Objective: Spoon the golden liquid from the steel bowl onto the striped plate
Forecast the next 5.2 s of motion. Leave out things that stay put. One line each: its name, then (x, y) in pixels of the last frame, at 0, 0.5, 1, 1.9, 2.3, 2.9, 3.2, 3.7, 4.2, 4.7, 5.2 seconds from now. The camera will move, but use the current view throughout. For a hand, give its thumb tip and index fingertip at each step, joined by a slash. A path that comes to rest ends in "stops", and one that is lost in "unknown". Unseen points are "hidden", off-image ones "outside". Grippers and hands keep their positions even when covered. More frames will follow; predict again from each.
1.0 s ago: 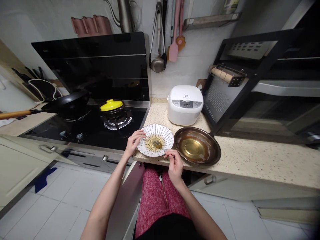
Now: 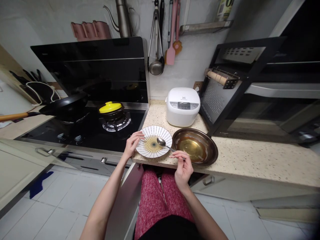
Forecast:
metal spoon: (167, 146) (185, 146) (183, 150) (167, 148) (162, 149) (161, 149) (161, 149) (161, 148) (165, 146) (179, 144) (187, 144)
right hand: (181, 156)/(175, 158) (199, 158)/(193, 159) (190, 163)/(184, 163) (178, 160)/(172, 162) (171, 158)/(165, 160) (169, 156)/(164, 158) (168, 156)/(163, 157) (171, 156)/(165, 159) (177, 156)/(171, 158) (193, 156)/(186, 156) (197, 152)/(191, 153)

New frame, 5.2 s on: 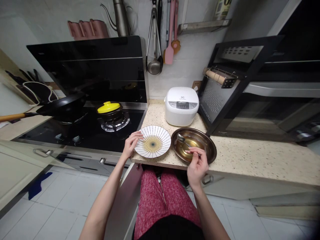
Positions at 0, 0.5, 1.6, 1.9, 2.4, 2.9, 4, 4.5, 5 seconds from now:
metal spoon: (186, 144) (182, 146) (162, 149) (160, 149) (161, 149) (160, 148) (178, 144) (186, 147) (183, 150)
right hand: (196, 152)/(190, 153) (185, 155)/(178, 152) (170, 156)/(164, 158) (169, 155)/(164, 157) (168, 155)/(163, 157) (169, 155)/(164, 158) (191, 157)/(185, 157) (196, 158)/(190, 159) (186, 162)/(179, 162)

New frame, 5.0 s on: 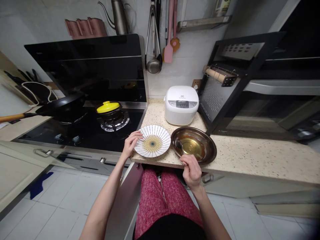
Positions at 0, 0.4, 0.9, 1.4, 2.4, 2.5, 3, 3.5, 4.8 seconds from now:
metal spoon: (182, 149) (183, 147) (161, 148) (160, 149) (160, 147) (160, 147) (164, 146) (179, 144) (180, 147)
right hand: (185, 161)/(179, 161) (190, 160)/(184, 159) (170, 156)/(165, 159) (168, 155)/(163, 156) (170, 155)/(164, 158) (171, 155)/(165, 158) (177, 156)/(171, 158) (193, 156)/(187, 157) (190, 161)/(184, 161)

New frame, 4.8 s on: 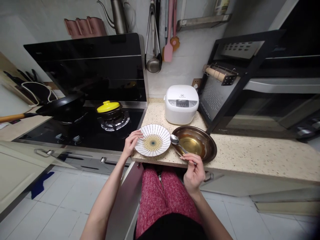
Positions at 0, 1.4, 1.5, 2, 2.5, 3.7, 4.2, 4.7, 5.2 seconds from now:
metal spoon: (180, 146) (158, 148) (158, 147) (160, 146) (173, 143) (182, 144) (166, 145) (159, 149) (160, 148)
right hand: (190, 160)/(184, 160) (167, 154)/(162, 155) (167, 154)/(163, 155) (171, 154)/(166, 157) (187, 153)/(181, 154) (184, 154)/(177, 152) (177, 157)/(171, 158) (168, 154)/(162, 157) (167, 154)/(162, 156)

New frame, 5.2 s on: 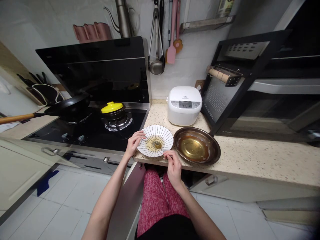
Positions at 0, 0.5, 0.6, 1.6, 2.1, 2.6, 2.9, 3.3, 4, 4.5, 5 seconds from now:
metal spoon: (162, 149) (162, 148) (163, 148) (192, 144) (208, 148) (215, 156) (215, 156) (211, 153) (164, 150) (161, 150) (160, 149)
right hand: (169, 155)/(164, 156) (172, 156)/(166, 159) (173, 156)/(166, 159) (205, 156)/(198, 156) (222, 162)/(215, 161) (233, 167)/(227, 165) (236, 166)/(230, 165) (221, 166)/(216, 164) (172, 156)/(166, 157) (169, 154)/(163, 155) (171, 156)/(165, 159)

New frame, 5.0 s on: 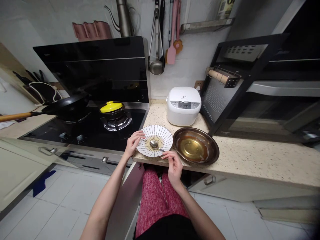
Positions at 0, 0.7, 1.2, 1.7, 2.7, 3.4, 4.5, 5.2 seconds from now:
metal spoon: (159, 149) (175, 146) (206, 152) (213, 157) (192, 150) (188, 146) (160, 149) (161, 147)
right hand: (170, 155)/(165, 159) (190, 159)/(183, 160) (222, 168)/(215, 167) (229, 172)/(221, 170) (203, 165)/(197, 163) (190, 160)/(182, 159) (169, 154)/(164, 156) (172, 156)/(165, 158)

